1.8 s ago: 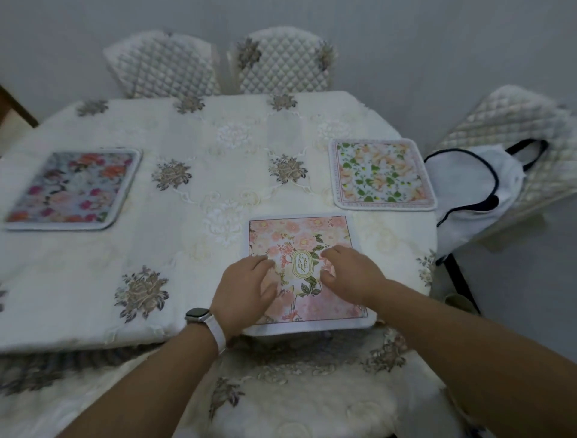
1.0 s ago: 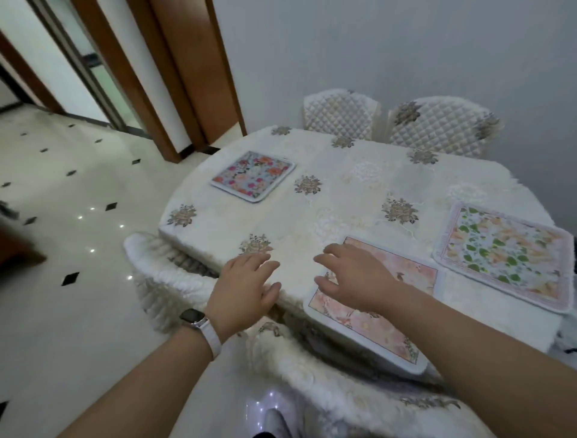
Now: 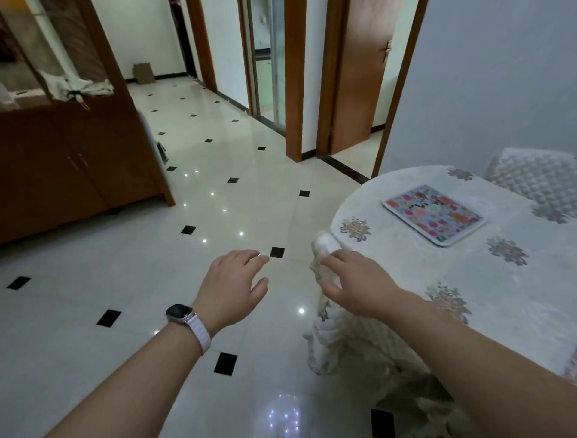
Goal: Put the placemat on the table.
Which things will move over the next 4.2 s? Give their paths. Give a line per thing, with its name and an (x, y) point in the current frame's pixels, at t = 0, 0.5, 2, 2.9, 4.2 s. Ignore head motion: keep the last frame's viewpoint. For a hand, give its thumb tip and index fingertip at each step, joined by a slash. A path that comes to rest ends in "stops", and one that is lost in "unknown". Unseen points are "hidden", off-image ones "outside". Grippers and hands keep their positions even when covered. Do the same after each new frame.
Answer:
left hand: (262, 280)/(261, 265) (218, 244)/(220, 237) (266, 122)/(273, 123) (366, 125)/(374, 125) (446, 191)/(454, 201)
right hand: (319, 279)/(319, 258) (274, 235)/(276, 221) (291, 128)/(301, 127) (381, 138)/(393, 140) (406, 191)/(407, 203)

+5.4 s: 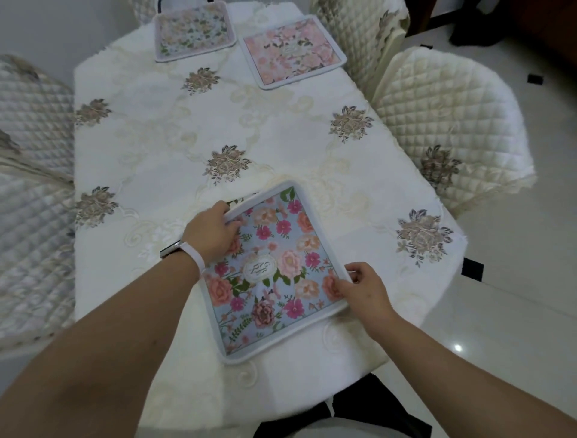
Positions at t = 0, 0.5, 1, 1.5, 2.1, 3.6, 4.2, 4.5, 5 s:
blue floral placemat: (264, 268) (264, 282) (254, 302) (223, 303) (63, 405) outside outside (7, 133) (19, 112)
left hand: (238, 218)/(227, 219) (210, 259)/(200, 268) (182, 306)/(182, 310) (136, 352)/(140, 350) outside outside outside outside outside
right hand: (331, 277)/(341, 269) (321, 303)/(327, 290) (310, 303)/(318, 274) (278, 272)/(273, 244) (87, 363)/(84, 338) outside outside (2, 132)/(9, 120) (6, 120)/(14, 110)

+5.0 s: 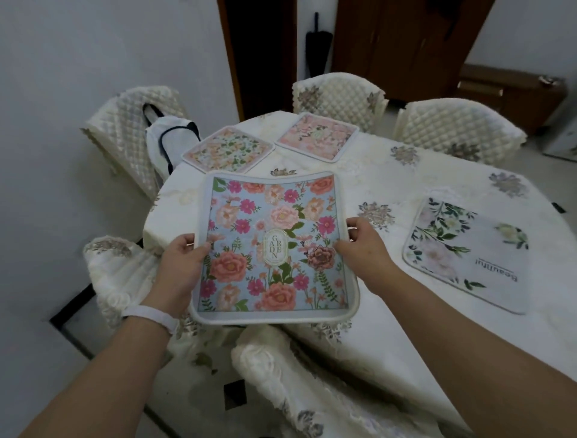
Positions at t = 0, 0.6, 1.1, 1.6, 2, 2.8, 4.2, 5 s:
blue floral placemat: (275, 247) (239, 224) (218, 211) (231, 228) (231, 233) (233, 236) (237, 232) (237, 232)
left hand: (211, 240)/(211, 239) (190, 204)/(189, 206) (181, 184)/(180, 184) (201, 200)/(201, 201) (197, 208)/(198, 209) (207, 228)/(217, 218) (206, 224)/(213, 209) (202, 223)/(211, 208)
right hand: (335, 238)/(339, 225) (282, 224)/(288, 216) (247, 217)/(255, 211) (256, 236)/(264, 232) (256, 240)/(264, 236) (228, 240)/(243, 230) (243, 238)/(263, 228) (234, 240)/(251, 226)

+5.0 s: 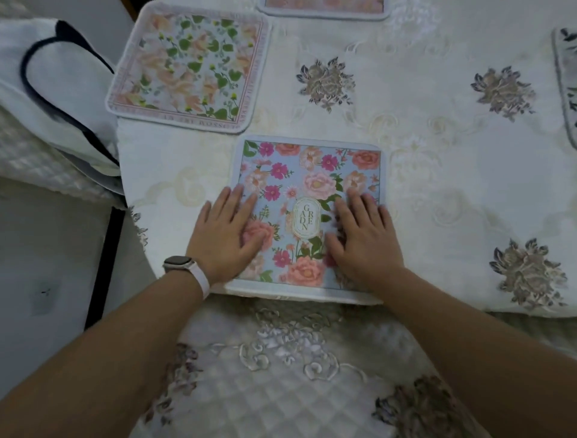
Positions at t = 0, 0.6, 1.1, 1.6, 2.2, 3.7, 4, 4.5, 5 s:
left hand: (261, 229)/(252, 193) (266, 218)/(259, 195) (362, 240)/(344, 204) outside/(561, 234) outside outside outside outside outside
right hand: (331, 230)/(339, 195) (349, 203)/(354, 182) (424, 228)/(424, 193) outside outside outside outside outside outside

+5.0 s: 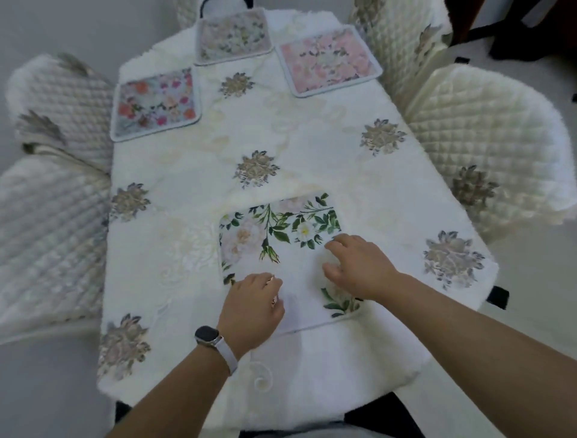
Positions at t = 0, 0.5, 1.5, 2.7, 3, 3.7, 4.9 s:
white floral "Beautiful" placemat: (287, 264) (289, 267) (294, 269) (408, 264) (493, 256) outside outside
left hand: (277, 303)/(276, 291) (282, 337)/(268, 329) (287, 321)/(257, 318) (333, 258)/(328, 241) (417, 238)/(412, 221) outside (557, 39)/(539, 34)
right hand: (324, 262)/(326, 242) (295, 236)/(293, 222) (298, 207)/(293, 202) (504, 258)/(497, 247) outside outside outside

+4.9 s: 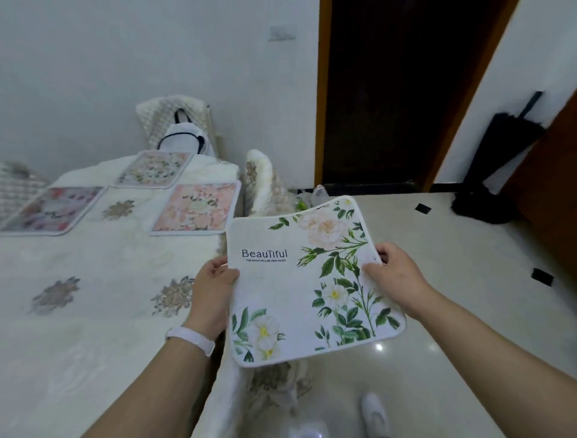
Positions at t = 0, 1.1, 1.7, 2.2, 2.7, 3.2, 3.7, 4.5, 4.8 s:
white floral "Beautiful" placemat: (309, 281) (152, 322) (126, 344) (141, 351) (141, 353) (146, 356) (144, 357) (140, 354) (140, 354)
left hand: (237, 273)/(233, 262) (70, 398)/(54, 399) (58, 417)/(42, 419) (88, 426)/(76, 429) (102, 412)/(70, 429) (113, 361)/(94, 359) (86, 376)/(50, 388) (164, 361)/(150, 364) (160, 364)/(131, 372)
right hand: (366, 263)/(366, 255) (176, 264)/(174, 261) (150, 287)/(151, 285) (161, 297)/(162, 296) (159, 301)/(150, 287) (118, 358)/(97, 350) (102, 331)/(89, 319) (162, 357)/(152, 350) (165, 351)/(142, 346)

